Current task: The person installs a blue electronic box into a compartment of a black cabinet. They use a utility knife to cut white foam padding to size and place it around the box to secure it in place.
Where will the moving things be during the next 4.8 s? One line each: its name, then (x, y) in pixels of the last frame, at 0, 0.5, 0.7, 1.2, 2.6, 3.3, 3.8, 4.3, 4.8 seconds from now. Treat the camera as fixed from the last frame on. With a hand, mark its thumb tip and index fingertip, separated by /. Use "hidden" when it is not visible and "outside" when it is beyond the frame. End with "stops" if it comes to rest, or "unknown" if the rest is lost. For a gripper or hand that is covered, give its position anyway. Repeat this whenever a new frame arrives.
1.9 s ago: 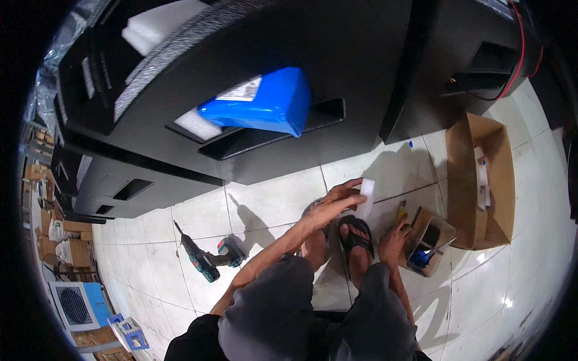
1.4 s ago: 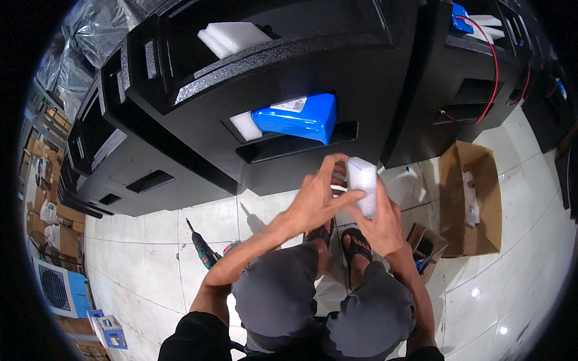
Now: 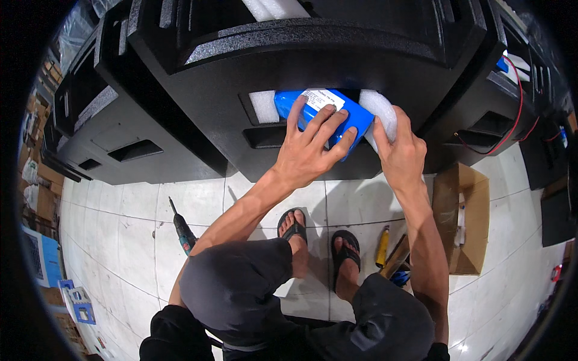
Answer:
white foam block: (379, 117) (378, 114) (376, 117) (376, 109) (374, 111) (373, 99) (372, 101) (376, 100) (372, 96)
left hand: (336, 149)/(355, 133) (339, 147)/(357, 136) (339, 146)/(357, 134) (343, 141)/(364, 122) (334, 134)/(347, 105) (331, 128)/(344, 104) (396, 20)/(367, 24) (424, 63)/(366, 41) (416, 75)/(375, 40)
right hand: (377, 122)/(392, 107) (378, 130)/(396, 106) (381, 134)/(390, 107) (376, 125)/(385, 127) (356, 138)/(395, 110) (342, 117)/(394, 90) (360, 111)/(399, 93) (368, 108)/(411, 96) (369, 93)/(419, 89)

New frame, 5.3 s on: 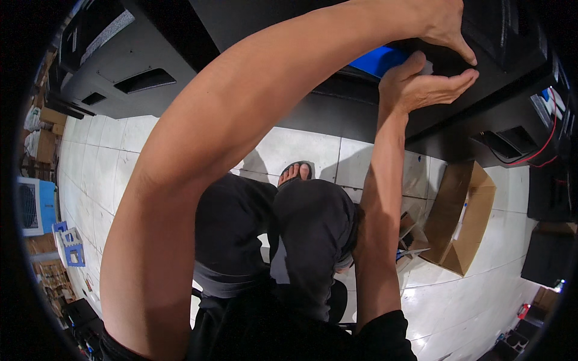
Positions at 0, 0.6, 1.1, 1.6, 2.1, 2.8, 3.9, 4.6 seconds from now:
blue battery box: (375, 60) (390, 82) (389, 77) (392, 65) (355, 57) (329, 47) (332, 50) (370, 55)
white foam block: (427, 68) (420, 68) (415, 68) (419, 68) (410, 71) stops
left hand: (468, 59)/(435, 15) (435, 76)/(488, 34) (404, 59)/(464, 24) (400, 59)/(465, 26) (395, 54)/(454, 28) (412, 58)/(458, 22) (413, 42)/(450, 17) (323, 90)/(328, 51)
right hand: (418, 54)/(472, 74) (400, 81)/(391, 79) (391, 73)/(388, 80) (396, 68)/(387, 75) (391, 64)/(385, 74) (400, 73)/(393, 79) (402, 74)/(390, 76) (364, 108)/(381, 90)

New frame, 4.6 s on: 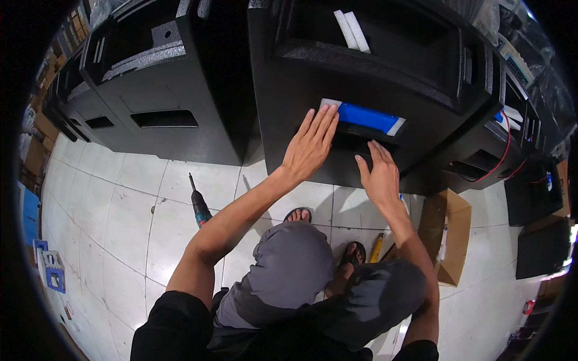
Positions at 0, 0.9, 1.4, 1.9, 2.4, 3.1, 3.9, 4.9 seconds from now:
left hand: (329, 145)/(336, 116) (328, 148)/(332, 116) (342, 153)/(353, 123) (345, 155)/(358, 121) (350, 133)/(362, 110) (354, 151)/(361, 116) (320, 149)/(323, 122) (318, 100)/(352, 53)
right hand: (361, 158)/(372, 143) (387, 169)/(392, 137) (365, 178)/(370, 153) (364, 167)/(378, 136) (353, 185)/(362, 154) (359, 177)/(367, 158) (347, 189)/(351, 171) (319, 115)/(318, 122)

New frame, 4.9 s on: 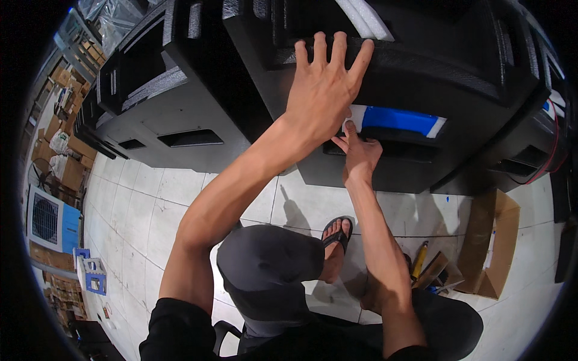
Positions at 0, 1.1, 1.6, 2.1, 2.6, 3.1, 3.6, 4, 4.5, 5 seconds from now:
left hand: (342, 103)/(368, 43) (352, 102)/(360, 45) (344, 96)/(360, 39) (342, 92)/(362, 44) (346, 99)/(361, 38) (350, 101)/(370, 43) (349, 108)/(374, 43) (347, 103)/(363, 43) (337, 102)/(363, 43) (339, 89)/(364, 43)
right hand: (348, 119)/(349, 126) (350, 110)/(352, 116) (343, 112)/(353, 112) (343, 113)/(344, 119) (350, 113)/(348, 115) (350, 116)/(354, 112) (338, 127)/(341, 125) (344, 111)/(343, 110) (338, 115)/(346, 113) (340, 114)/(340, 115)

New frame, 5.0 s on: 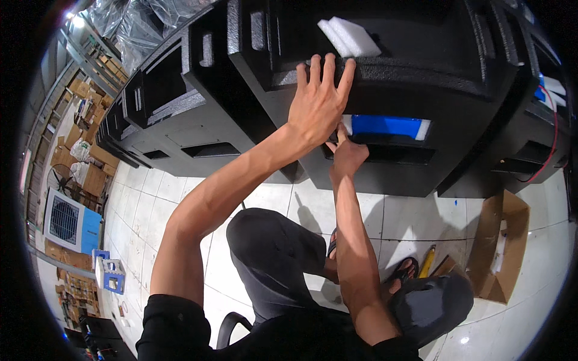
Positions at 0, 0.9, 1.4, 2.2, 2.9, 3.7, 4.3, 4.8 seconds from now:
white foam sheet: (356, 37) (356, 37) (354, 37) (351, 38) (322, 22) (391, 164) (394, 216) (404, 231)
left hand: (334, 106)/(349, 63) (369, 142)/(375, 118) (374, 139)/(378, 117) (343, 39)/(329, 42) (285, 37)/(288, 40) (368, 151)/(371, 147) (393, 221)/(396, 212) (407, 232)/(409, 225)
right hand: (340, 127)/(341, 128) (375, 147)/(404, 121) (406, 135)/(404, 120) (392, 246)/(395, 222) (395, 233)/(404, 210) (430, 178)/(425, 185) (405, 287)/(418, 286) (413, 277)/(423, 274)

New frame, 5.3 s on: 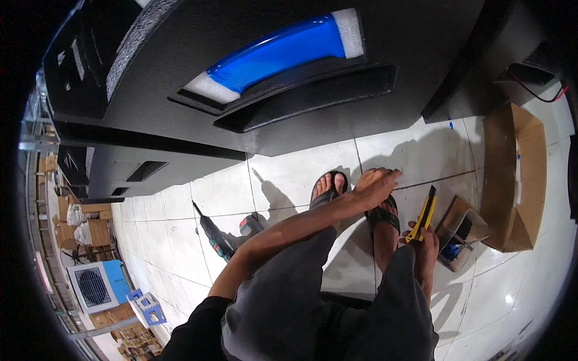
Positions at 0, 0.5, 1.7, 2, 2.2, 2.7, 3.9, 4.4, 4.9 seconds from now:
yellow utility knife: (423, 218) (424, 212) (408, 212) (407, 212) (407, 213) (406, 212) (400, 209) (402, 208) (406, 206)
right hand: (426, 227)/(417, 223) (422, 228)/(417, 223) (404, 228)/(414, 219) (404, 229)/(413, 220) (403, 229)/(412, 223) (399, 230)/(410, 223) (400, 231)/(407, 223) (404, 225)/(411, 217) (410, 224)/(416, 214)

